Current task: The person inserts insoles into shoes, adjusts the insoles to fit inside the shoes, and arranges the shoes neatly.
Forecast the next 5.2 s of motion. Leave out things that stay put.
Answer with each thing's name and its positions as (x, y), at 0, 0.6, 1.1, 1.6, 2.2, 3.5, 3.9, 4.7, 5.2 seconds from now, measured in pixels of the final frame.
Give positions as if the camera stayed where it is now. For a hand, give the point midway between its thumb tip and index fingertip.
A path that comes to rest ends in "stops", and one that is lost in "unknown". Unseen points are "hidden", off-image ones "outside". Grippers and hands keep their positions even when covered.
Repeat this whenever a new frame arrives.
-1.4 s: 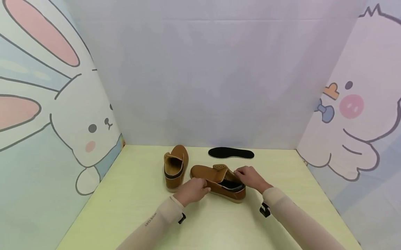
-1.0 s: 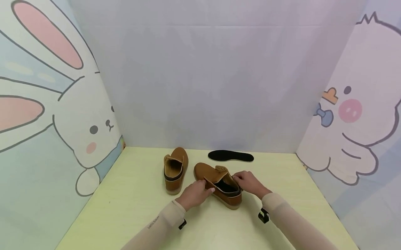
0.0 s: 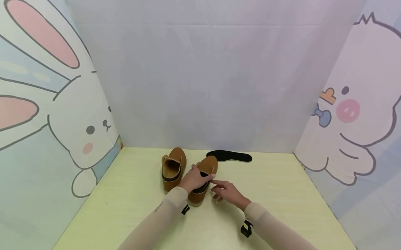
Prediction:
brown leather shoe: (203, 180) (205, 179) (205, 179) (204, 171) (183, 145) (153, 162) (153, 164) (154, 164) (149, 167)
left hand: (204, 173) (204, 176) (204, 176) (203, 167) (176, 144) (146, 161) (147, 163) (147, 151) (165, 151)
right hand: (212, 187) (221, 190) (224, 192) (226, 193) (226, 192) (228, 197) (229, 197) (227, 196) (226, 196)

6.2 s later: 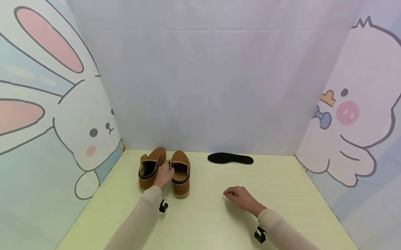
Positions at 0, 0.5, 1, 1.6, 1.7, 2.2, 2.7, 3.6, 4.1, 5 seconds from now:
brown leather shoe: (180, 174) (188, 175) (193, 176) (192, 174) (192, 174) (200, 178) (205, 184) (208, 184) (204, 184) (205, 183)
left hand: (171, 165) (179, 167) (179, 164) (173, 158) (173, 158) (179, 160) (186, 165) (202, 177) (185, 179) (199, 179)
right hand: (226, 198) (223, 197) (206, 178) (195, 174) (196, 175) (210, 180) (217, 183) stops

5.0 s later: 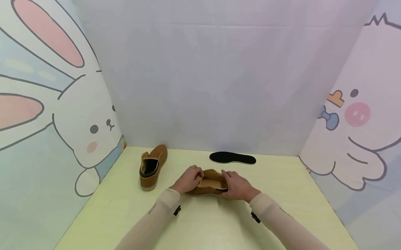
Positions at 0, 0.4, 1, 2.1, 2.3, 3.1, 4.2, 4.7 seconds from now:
black insole: (232, 158) (232, 158) (232, 158) (232, 158) (232, 158) (232, 158) (240, 165) (241, 174)
left hand: (201, 179) (203, 180) (204, 182) (207, 185) (207, 186) (208, 189) stops
right hand: (221, 184) (217, 177) (217, 175) (218, 178) (218, 178) (219, 171) (254, 182) (259, 190)

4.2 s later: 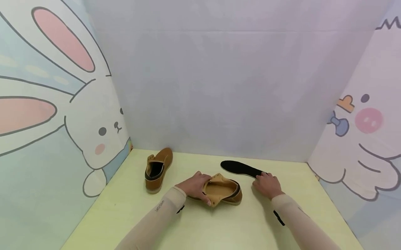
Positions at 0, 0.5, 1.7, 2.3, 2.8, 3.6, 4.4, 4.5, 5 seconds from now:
black insole: (245, 169) (247, 179) (247, 183) (249, 182) (251, 175) (241, 178) (226, 183) (225, 184) (221, 184)
right hand: (260, 188) (265, 195) (250, 187) (252, 186) (256, 181) (252, 183) (238, 185) (236, 185) (233, 185)

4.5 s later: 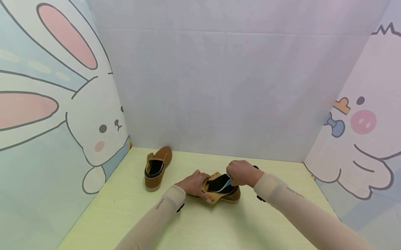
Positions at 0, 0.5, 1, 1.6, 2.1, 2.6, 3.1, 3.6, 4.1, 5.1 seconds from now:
black insole: (225, 182) (221, 182) (221, 182) (220, 182) (216, 182) (215, 184) (214, 184) (212, 185) (210, 186) (208, 186)
right hand: (236, 183) (233, 183) (232, 184) (232, 184) (227, 184) (225, 186) (223, 187) (219, 189) (216, 189) (212, 190)

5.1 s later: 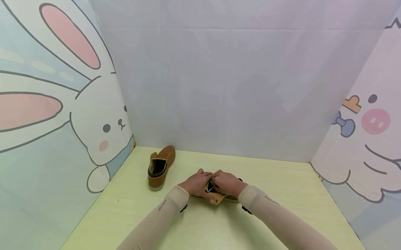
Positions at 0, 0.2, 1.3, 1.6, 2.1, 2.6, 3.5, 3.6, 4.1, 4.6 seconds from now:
right hand: (216, 191) (215, 191) (210, 191) (210, 191) (214, 194) (216, 197) (219, 198) (219, 197) (222, 199) (223, 199)

